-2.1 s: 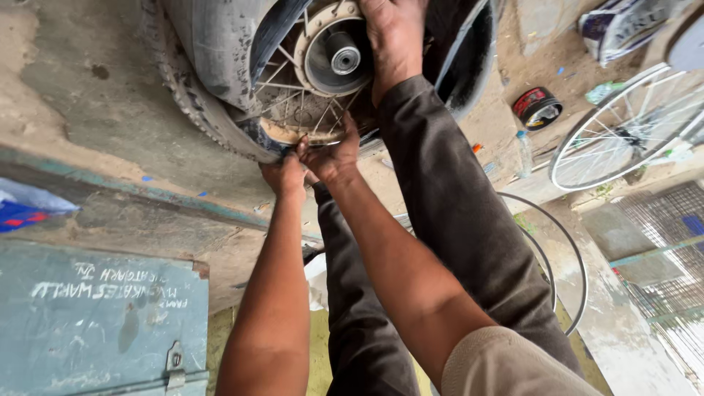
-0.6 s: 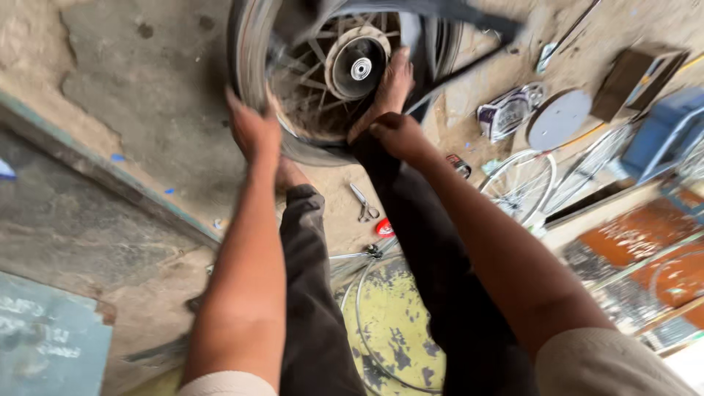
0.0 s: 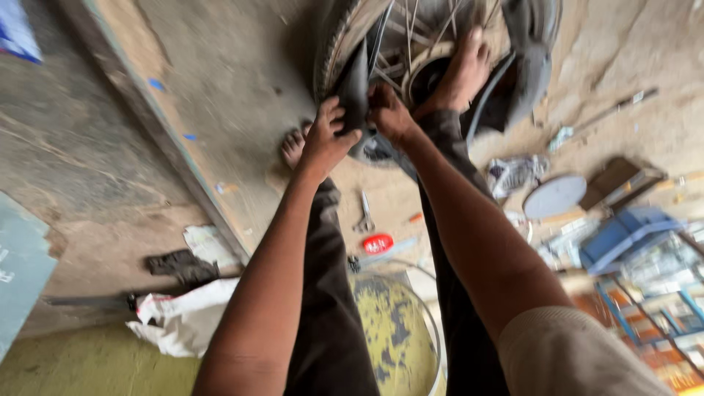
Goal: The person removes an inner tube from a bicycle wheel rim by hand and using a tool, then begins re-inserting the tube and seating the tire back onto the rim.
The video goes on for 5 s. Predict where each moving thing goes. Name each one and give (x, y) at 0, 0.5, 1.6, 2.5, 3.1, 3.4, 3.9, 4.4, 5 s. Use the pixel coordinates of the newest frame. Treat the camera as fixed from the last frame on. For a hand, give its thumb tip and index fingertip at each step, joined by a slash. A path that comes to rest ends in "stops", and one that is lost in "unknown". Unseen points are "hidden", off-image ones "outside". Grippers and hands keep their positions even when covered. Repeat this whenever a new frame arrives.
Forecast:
spoked motorcycle wheel with tire: (435, 72) (406, 98) (402, 92) (400, 98) (408, 90) (412, 88) (426, 86) (419, 84) (417, 84)
dark grey rubber inner tube: (354, 93) (351, 133) (339, 117) (336, 108) (335, 158) (352, 149) (356, 152) (353, 154) (362, 157)
left hand: (354, 135)/(336, 107) (365, 190)/(359, 173) (355, 157)/(348, 152) (328, 150)/(318, 155) (340, 172)/(338, 163) (347, 179)/(347, 160) (355, 183)/(352, 155) (350, 174)/(345, 151) (348, 168)/(349, 152)
right hand: (375, 114)/(370, 93) (367, 149)/(366, 150) (352, 138)/(361, 129) (363, 151)/(370, 119) (337, 139)/(323, 132) (356, 114)/(368, 74) (358, 99)/(350, 68) (345, 94)/(340, 62) (331, 87)/(347, 71)

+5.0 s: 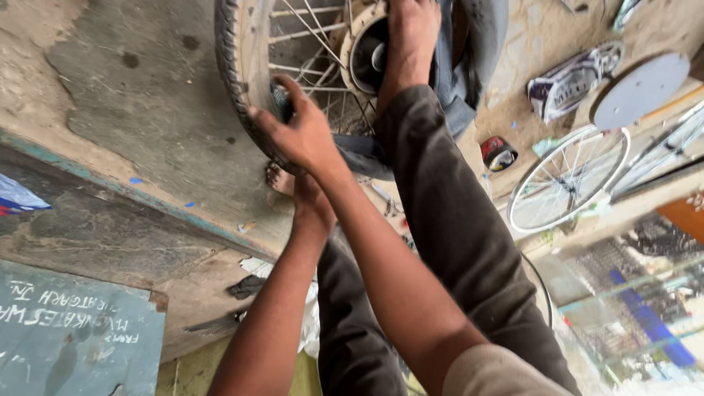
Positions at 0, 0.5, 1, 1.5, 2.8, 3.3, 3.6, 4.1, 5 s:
spoked motorcycle wheel with tire: (377, 53) (387, 54) (377, 59) (360, 88) (396, 55) (406, 46) (415, 50) (444, 38) (414, 55)
dark grey rubber inner tube: (354, 152) (339, 142) (332, 145) (343, 154) (313, 87) (289, 94) (283, 91) (342, 120) (360, 125)
left hand: (338, 171)/(334, 154) (339, 175)/(333, 156) (308, 156)/(265, 145) (276, 100)/(264, 92) (297, 144)/(291, 125) (316, 167)/(302, 154) (319, 175)/(307, 148) (314, 175)/(305, 149) (322, 174)/(316, 144)
right hand: (262, 118)/(284, 84) (289, 57)/(251, 39) (253, 59)/(255, 50) (345, 115)/(333, 105) (342, 129)/(353, 80) (316, 128)/(303, 97) (297, 124)/(287, 104) (327, 9)/outside (280, 112)/(273, 80)

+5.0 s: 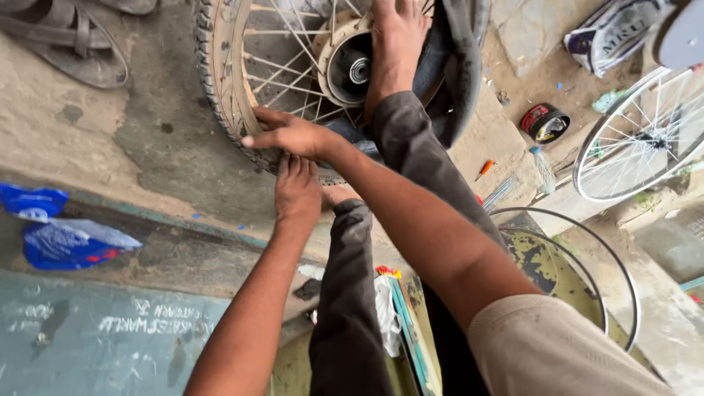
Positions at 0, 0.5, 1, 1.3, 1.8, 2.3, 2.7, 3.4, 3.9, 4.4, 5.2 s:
spoked motorcycle wheel with tire: (357, 68) (358, 94) (359, 96) (352, 85) (352, 85) (352, 85) (364, 75) (397, 58) (386, 59) (392, 52) (367, 60)
dark grey rubber inner tube: (341, 134) (308, 143) (307, 172) (316, 154) (302, 163) (296, 153) (301, 138) (391, 148) (380, 149) (383, 133) (344, 152)
left hand: (316, 184)/(308, 158) (294, 134)/(294, 129) (314, 178)/(307, 158) (342, 188)/(332, 167) (336, 204)/(340, 186) (352, 167)/(356, 145) (341, 163)/(341, 155) (406, 196)/(404, 170) (401, 203)/(403, 160) (377, 192)/(381, 155) (277, 99)/(198, 84)
right hand: (257, 142)/(256, 112) (336, 144)/(337, 105) (339, 178)/(322, 159) (340, 169)/(341, 152) (330, 179)/(324, 159) (331, 187)/(319, 138) (344, 170)/(331, 141) (342, 173)/(329, 173) (292, 154)/(301, 103) (270, 145)/(277, 110) (286, 8)/outside

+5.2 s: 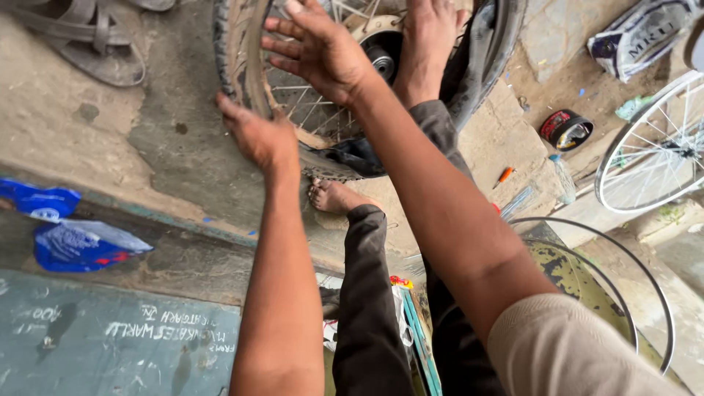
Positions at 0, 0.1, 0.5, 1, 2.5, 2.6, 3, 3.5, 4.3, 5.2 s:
spoked motorcycle wheel with tire: (378, 64) (382, 55) (386, 77) (380, 76) (376, 85) (375, 104) (360, 113) (361, 108) (392, 92) (383, 84)
dark grey rubber inner tube: (354, 154) (354, 154) (354, 154) (372, 146) hidden (367, 159) (329, 136) (330, 127) (336, 124) (319, 165)
left hand: (289, 104)/(214, 89) (285, 111)/(214, 91) (287, 116)/(224, 91) (283, 115)/(224, 89) (317, 157)/(298, 150) (311, 158)/(279, 153) (282, 125)/(271, 124) (354, 186)/(332, 165) (341, 170)/(334, 149) (343, 214)/(332, 185)
right hand: (300, 14)/outside (313, 2)/outside (308, 20)/(291, 34) (300, 166)/(288, 134) unknown

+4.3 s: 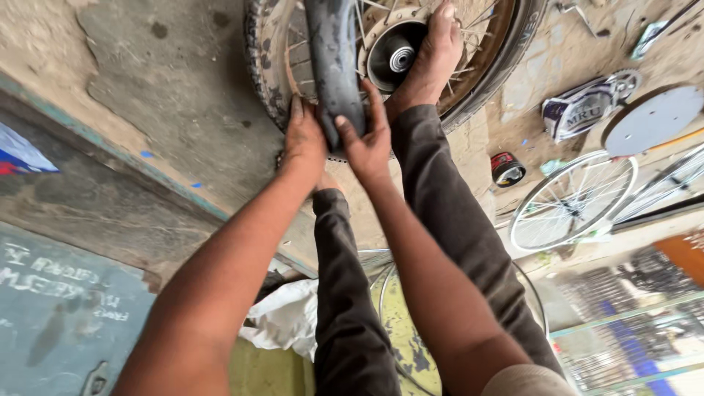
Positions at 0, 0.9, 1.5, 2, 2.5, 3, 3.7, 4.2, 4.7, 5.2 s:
spoked motorcycle wheel with tire: (399, 56) (407, 37) (425, 32) (423, 36) (425, 27) (425, 31) (411, 37) (414, 42) (399, 62) (402, 60)
dark grey rubber inner tube: (334, 72) (307, 110) (329, 101) (336, 83) (348, 86) (359, 84) (330, 95) (323, 121) (319, 106) (314, 120)
left hand: (321, 127)/(319, 103) (325, 169)/(319, 135) (325, 173)/(320, 135) (317, 110)/(301, 91) (291, 37)/outside (292, 42)/outside (285, 53)/outside (294, 57)/outside (330, 149)/(331, 129) (337, 157)/(340, 144)
right hand: (337, 119)/(362, 82) (293, 85)/(273, 58) outside outside outside outside (343, 134)/(344, 107) (353, 147)/(344, 137) (355, 164)/(358, 124) (347, 167)/(344, 149)

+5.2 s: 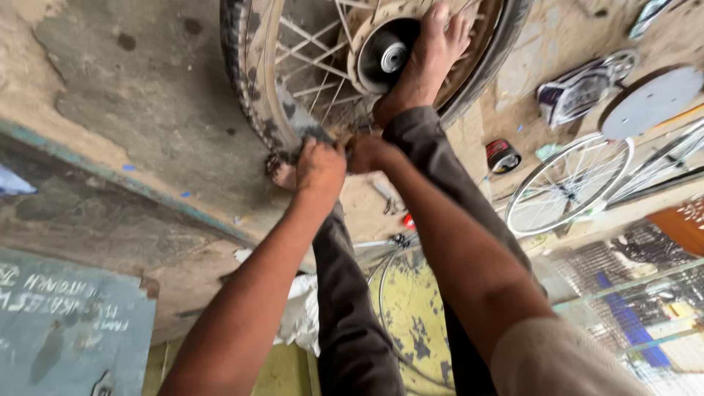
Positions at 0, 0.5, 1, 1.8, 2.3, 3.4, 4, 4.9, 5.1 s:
spoked motorcycle wheel with tire: (392, 55) (379, 59) (393, 59) (390, 52) (382, 46) (376, 53) (380, 56) stops
dark grey rubber inner tube: (306, 125) (289, 125) (303, 130) (303, 127) hidden hidden hidden hidden hidden
left hand: (332, 159)/(334, 145) (329, 158)/(330, 152) (327, 153)/(322, 146) (334, 170)/(326, 149) (314, 140)/(309, 127) (312, 156)/(313, 158) (316, 147)/(326, 135) (266, 33)/outside (266, 30)/outside
right hand: (343, 166)/(338, 148) (350, 179)/(337, 151) (360, 171)/(355, 159) (292, 110)/(254, 65) (247, 91)/(245, 66) (348, 168)/(352, 165) (370, 158)/(360, 141) (453, 91)/(470, 90) (450, 100)/(460, 96)

